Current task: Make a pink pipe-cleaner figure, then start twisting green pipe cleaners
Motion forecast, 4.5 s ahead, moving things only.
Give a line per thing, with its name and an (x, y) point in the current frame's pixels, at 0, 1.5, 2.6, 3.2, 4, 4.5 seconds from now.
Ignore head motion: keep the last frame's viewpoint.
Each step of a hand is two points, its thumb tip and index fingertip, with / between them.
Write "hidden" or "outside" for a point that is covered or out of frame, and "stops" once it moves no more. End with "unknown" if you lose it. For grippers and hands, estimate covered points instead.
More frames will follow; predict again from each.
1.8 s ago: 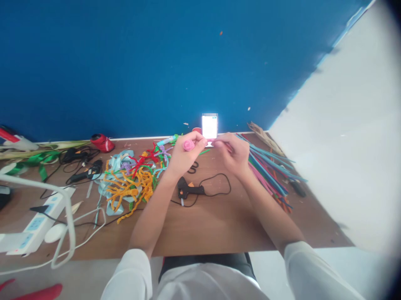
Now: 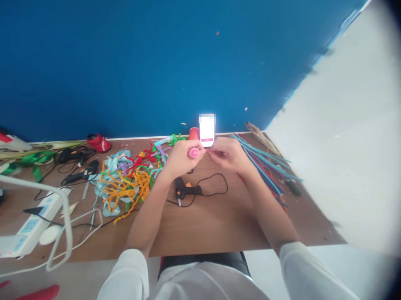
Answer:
pink pipe-cleaner figure: (195, 152) (188, 150) (188, 151) (195, 153) (199, 152) (203, 138)
left hand: (206, 151)/(202, 157) (202, 147)/(200, 153) (203, 148)/(204, 149) (206, 149)/(207, 150) (201, 155)/(202, 151) (206, 144)/(204, 149)
right hand: (208, 153)/(214, 160) (207, 143)/(204, 155) (208, 145)/(209, 154) (207, 149)/(210, 155) (214, 148)/(217, 153) (211, 138)/(211, 135)

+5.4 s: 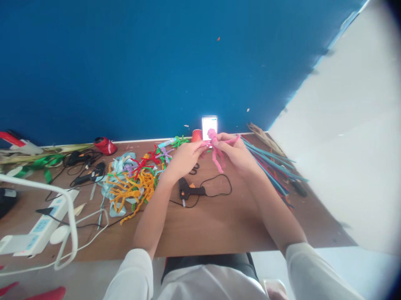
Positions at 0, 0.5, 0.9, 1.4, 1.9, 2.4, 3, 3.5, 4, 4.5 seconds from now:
left hand: (207, 145)/(208, 154) (207, 144)/(210, 153) (212, 148)/(209, 150) (208, 150)/(214, 151) (209, 148)/(206, 153) (207, 153)/(214, 151) (208, 144)/(205, 151) (205, 147)/(211, 148) (213, 151)/(212, 147) (208, 154)/(208, 157)
right hand: (212, 142)/(213, 146) (215, 144)/(218, 147) (213, 143)/(213, 153) (213, 143)/(218, 155) (210, 150)/(214, 154) (211, 143)/(215, 155) (210, 147)/(209, 148) (212, 146)/(216, 153) (213, 146)/(218, 152) (209, 154)/(217, 160)

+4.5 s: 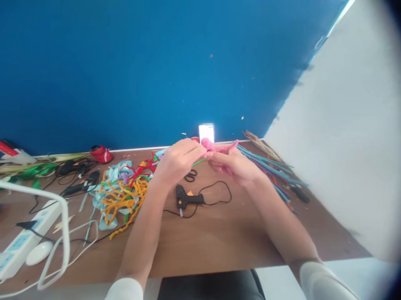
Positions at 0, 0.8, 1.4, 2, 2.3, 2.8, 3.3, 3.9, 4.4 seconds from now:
pink pipe-cleaner figure: (213, 148) (214, 151) (215, 151) (222, 146) (217, 152) (218, 160) (227, 148) (213, 158) (228, 146)
left hand: (204, 155)/(204, 159) (206, 152)/(203, 156) (205, 147)/(201, 158) (205, 155)/(207, 157) (205, 147)/(200, 159) (211, 153)/(205, 159) (204, 152)/(207, 154) (210, 147)/(202, 154) (210, 151)/(208, 154)

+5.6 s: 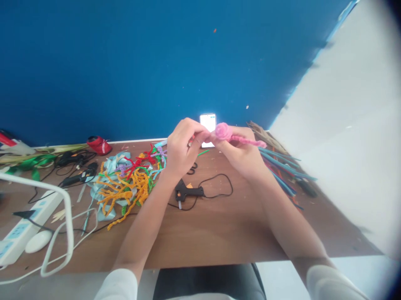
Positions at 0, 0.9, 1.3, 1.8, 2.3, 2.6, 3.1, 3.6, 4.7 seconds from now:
pink pipe-cleaner figure: (229, 136) (232, 136) (232, 140) (231, 146) (232, 143) (217, 153) (233, 149) (236, 141) (218, 153)
right hand: (211, 138)/(219, 150) (209, 138)/(215, 149) (211, 140)/(216, 148) (208, 143)/(217, 150) (211, 138)/(213, 145) (210, 142)/(215, 149) (210, 143)/(216, 152) (212, 138)/(212, 147) (207, 145)/(213, 152)

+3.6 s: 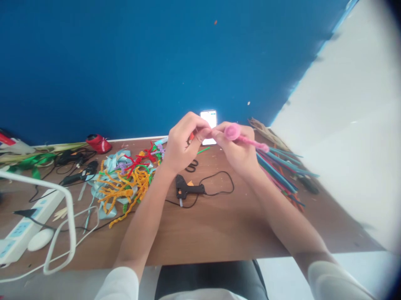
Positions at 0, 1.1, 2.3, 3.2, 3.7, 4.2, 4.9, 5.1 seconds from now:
pink pipe-cleaner figure: (238, 137) (219, 149) (233, 132) (231, 129) (230, 126) (211, 121) (199, 129) (202, 130)
left hand: (211, 132)/(209, 135) (207, 134)/(205, 140) (207, 135)/(209, 138) (214, 137)/(215, 134) (213, 135)/(214, 139) (211, 127)/(207, 137) (203, 127)/(203, 128) (201, 129)/(202, 129)
right hand: (213, 134)/(213, 143) (208, 142)/(214, 149) (211, 133)/(215, 141) (211, 123)/(218, 138) (221, 111)/(208, 130) (206, 126)/(207, 125) (202, 134)/(203, 146) (201, 137)/(206, 154)

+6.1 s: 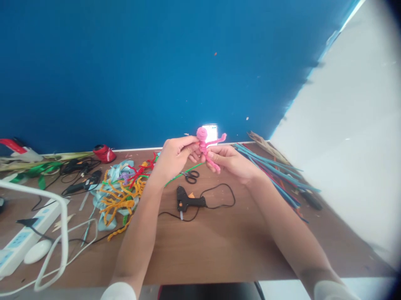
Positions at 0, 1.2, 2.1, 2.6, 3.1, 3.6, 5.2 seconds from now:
pink pipe-cleaner figure: (204, 148) (197, 148) (192, 147) (163, 161) (145, 172) hidden hidden
green pipe cleaner: (183, 173) (183, 173) (183, 173) (183, 173) (183, 173) (183, 173) (191, 146)
green pipe cleaner: hidden hidden hidden hidden hidden (248, 171) (250, 144)
left hand: (201, 145)/(207, 148) (200, 151)/(200, 146) (196, 151)/(196, 148) (167, 163)/(167, 162) unknown
right hand: (205, 153)/(205, 164) (200, 158)/(207, 169) (204, 163)/(206, 169) (247, 149)/(245, 151) (244, 162)/(244, 162) (237, 164)/(239, 165) (243, 135)/(239, 133)

